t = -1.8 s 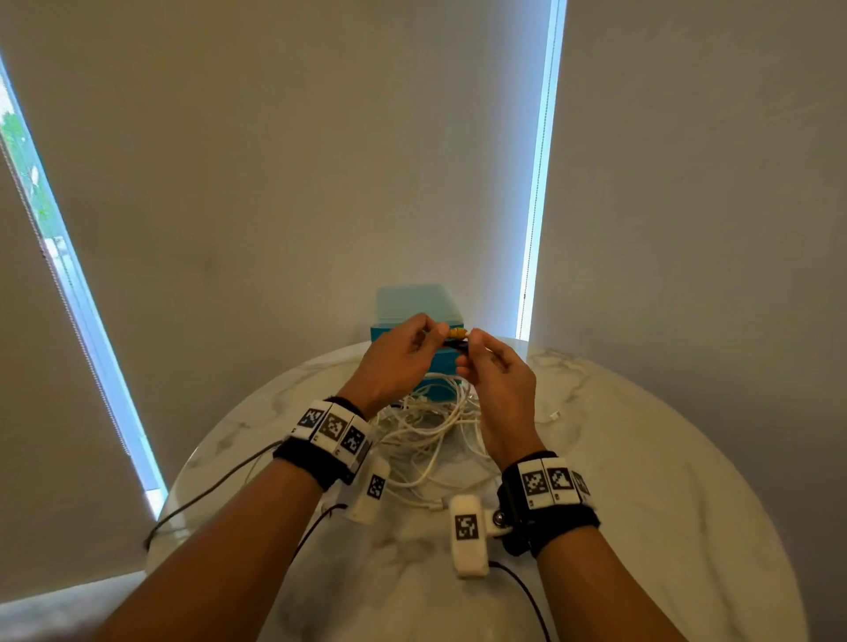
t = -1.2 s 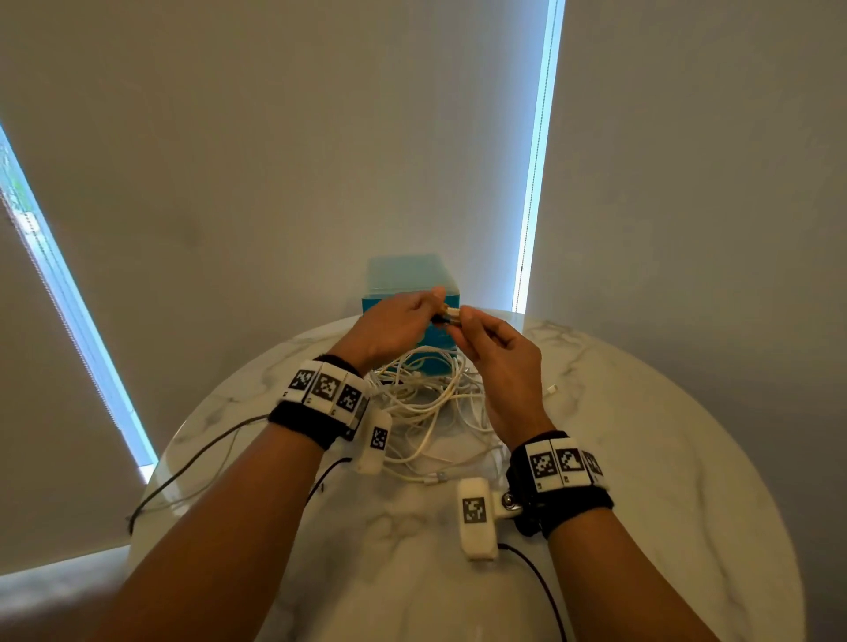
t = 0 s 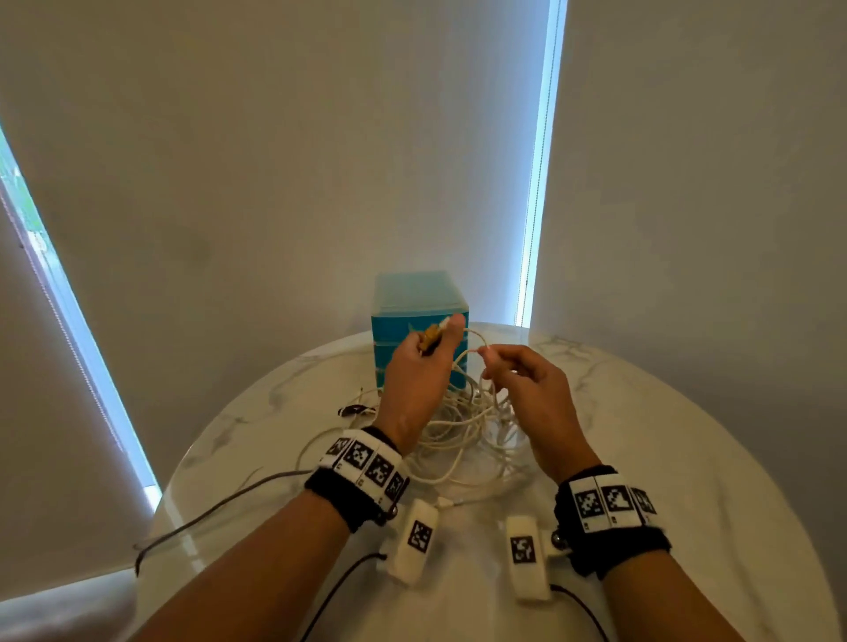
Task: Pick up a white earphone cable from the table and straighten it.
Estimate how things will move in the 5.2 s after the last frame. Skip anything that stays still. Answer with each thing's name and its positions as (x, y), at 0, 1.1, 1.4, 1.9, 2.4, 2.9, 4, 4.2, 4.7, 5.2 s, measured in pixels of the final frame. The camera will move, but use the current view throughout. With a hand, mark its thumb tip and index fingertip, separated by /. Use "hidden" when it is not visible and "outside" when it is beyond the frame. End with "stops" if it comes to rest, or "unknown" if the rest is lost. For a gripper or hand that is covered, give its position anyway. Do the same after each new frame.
bunch of black and white cables: (429, 339) (445, 410) (404, 370) (387, 363) (368, 340) (389, 341) (411, 337) (380, 318) (383, 322) (346, 312)
white charging cable: (474, 344) (470, 376) (460, 350) (446, 360) (442, 347) (435, 333) (417, 373) (409, 375) (419, 365) (417, 347)
left hand: (458, 317)/(459, 340) (476, 430)/(486, 412) (428, 357)/(448, 376) (414, 355)/(422, 369) (384, 339)/(390, 357) (400, 337)/(410, 338) (408, 326)/(427, 355) (379, 317)/(405, 340) (369, 312)/(402, 326) (336, 303)/(366, 315)
right hand: (494, 350)/(487, 352) (477, 361)/(461, 361) (491, 359)/(479, 345) (475, 358)/(485, 364) (503, 379)/(501, 372) (478, 352)/(462, 341) (411, 394)/(418, 381) (405, 409)/(413, 389) (417, 388)/(434, 368) (431, 378)/(412, 398)

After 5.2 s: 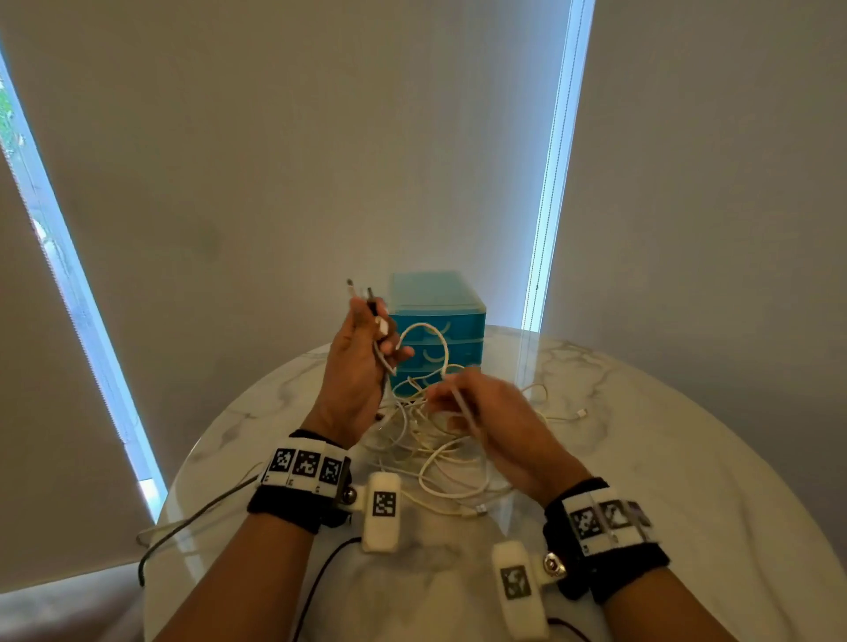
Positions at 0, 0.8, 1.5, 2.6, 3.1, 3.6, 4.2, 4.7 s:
bunch of black and white cables: (369, 308) (349, 317) (380, 321) (394, 351) (445, 375) (373, 328) (383, 326) (361, 324)
white charging cable: (441, 347) (427, 323) (434, 222) (454, 309) (445, 299) (437, 331) (423, 365) (409, 359)
left hand: (359, 299)/(389, 312) (367, 301)/(378, 313) (417, 318)/(406, 306) (423, 342)/(420, 360) (478, 379)/(480, 376) (405, 321)/(406, 331) (368, 309)/(407, 326) (328, 297)/(377, 317)
right hand: (453, 378)/(433, 398) (466, 393)/(466, 372) (450, 238)/(463, 235) (549, 342)/(551, 344) (518, 323)/(501, 336) (444, 401)/(448, 375) (519, 322)/(514, 312) (433, 358)/(428, 362)

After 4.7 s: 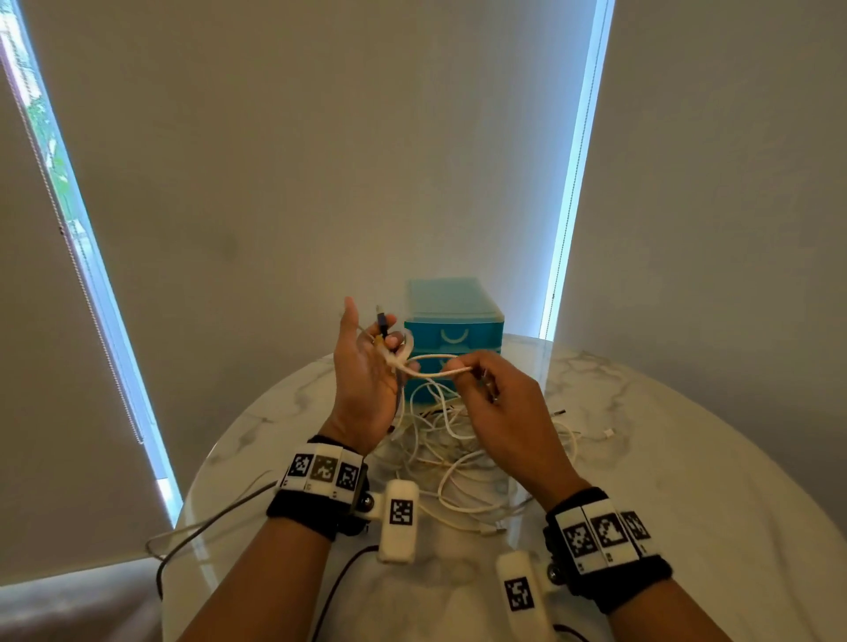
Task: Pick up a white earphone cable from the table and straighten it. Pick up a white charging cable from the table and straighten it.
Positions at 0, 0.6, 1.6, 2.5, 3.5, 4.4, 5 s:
bunch of black and white cables: (381, 331) (305, 310) (444, 380) (428, 370) (370, 391) (345, 389) (351, 411)
white charging cable: (431, 368) (530, 197) (542, 431) (542, 431) hidden hidden hidden
left hand: (350, 303)/(397, 324) (278, 289)/(324, 297) (446, 356)/(465, 352) (373, 306)/(403, 313) (276, 416)/(270, 436) (93, 439)/(97, 453) outside/(6, 471)
right hand: (454, 367)/(449, 371) (564, 214)/(553, 200) (464, 347)/(423, 356) (453, 320)/(415, 344) (496, 262)/(490, 299) (517, 229)/(502, 271) (575, 244)/(557, 268)

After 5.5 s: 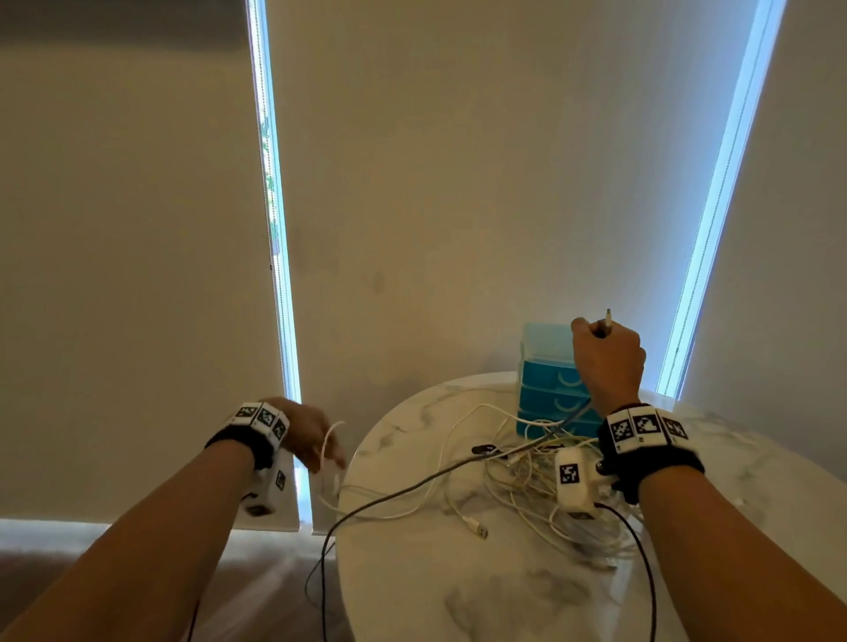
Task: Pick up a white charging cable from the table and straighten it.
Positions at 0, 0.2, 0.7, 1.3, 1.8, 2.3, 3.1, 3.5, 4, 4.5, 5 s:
bunch of black and white cables: (483, 454) (476, 460) (483, 464) (514, 392) (495, 399) (570, 397) (550, 382) (508, 382) (574, 403) (529, 389) (505, 395)
white charging cable: hidden hidden hidden hidden hidden hidden (566, 502) (566, 453) (611, 429) (588, 434) (624, 412)
left hand: (327, 462)/(344, 465) (373, 383)/(369, 397) (348, 460)/(349, 464) (508, 407)/(482, 435) (477, 370)/(456, 377) (588, 397)/(579, 425) (544, 379)/(539, 399) (536, 388)/(518, 409) (596, 402)/(594, 429) (551, 395)/(555, 412) (531, 398)/(530, 417)
right hand: (583, 322)/(579, 348) (564, 328)/(562, 354) (555, 329)/(556, 358) (596, 334)/(583, 341) (575, 371)/(569, 372) (585, 376)/(573, 376) (586, 374)/(567, 375) (566, 451)/(564, 439) (624, 429)/(635, 427) (609, 437)/(610, 436) (666, 424)/(665, 414)

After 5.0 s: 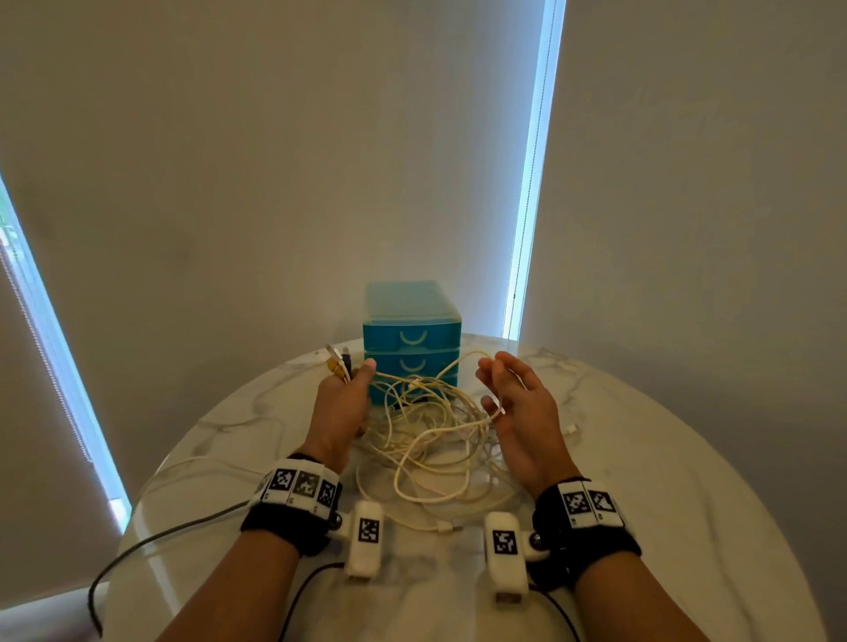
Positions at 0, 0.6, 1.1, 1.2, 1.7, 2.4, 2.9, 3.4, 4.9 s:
bunch of black and white cables: (340, 365) (388, 362) (419, 386) (422, 389) (345, 348) (404, 383) (411, 383) (337, 340) (399, 362)
white charging cable: (461, 363) (445, 352) (474, 353) (474, 353) (410, 367) (462, 362) (460, 364) (413, 364) (468, 367)
left hand: (370, 364)/(370, 385) (429, 375)/(425, 359) (461, 417)/(454, 405) (456, 408)/(452, 407) (381, 333)/(392, 343) (436, 395)/(440, 383) (443, 394)/(446, 397) (368, 335)/(378, 345) (432, 353)/(438, 365)
right hand: (498, 367)/(497, 357) (476, 368)/(470, 357) (490, 355)/(492, 320) (490, 353)/(491, 324) (412, 414)/(408, 404) (486, 356)/(477, 351) (469, 362)/(459, 358) (464, 383)/(468, 387) (449, 396)/(451, 407)

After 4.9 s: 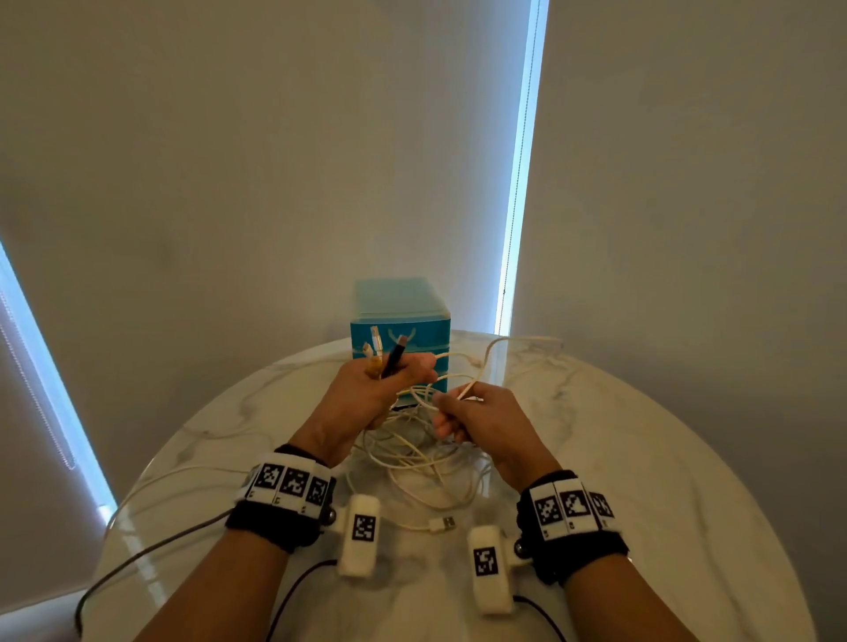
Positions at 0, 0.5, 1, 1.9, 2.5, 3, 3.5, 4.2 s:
bunch of black and white cables: (386, 360) (368, 352) (377, 352) (285, 333) (354, 341) (310, 323) (351, 343) (314, 327)
white charging cable: (457, 364) (448, 336) (443, 346) (391, 366) (423, 365) (406, 352) (417, 371) (393, 343)
left hand: (420, 350)/(427, 362) (409, 350)/(410, 345) (409, 347)/(406, 362) (288, 315)/(303, 325) (404, 338)/(399, 355) (336, 304)/(349, 333) (391, 329)/(400, 341) (345, 314)/(358, 321)
right hand: (438, 394)/(441, 404) (477, 343)/(453, 352) (470, 356)/(454, 357) (452, 383)/(465, 390) (442, 357)/(435, 374) (427, 397)/(432, 402) (450, 360)/(447, 362) (417, 406)/(424, 388)

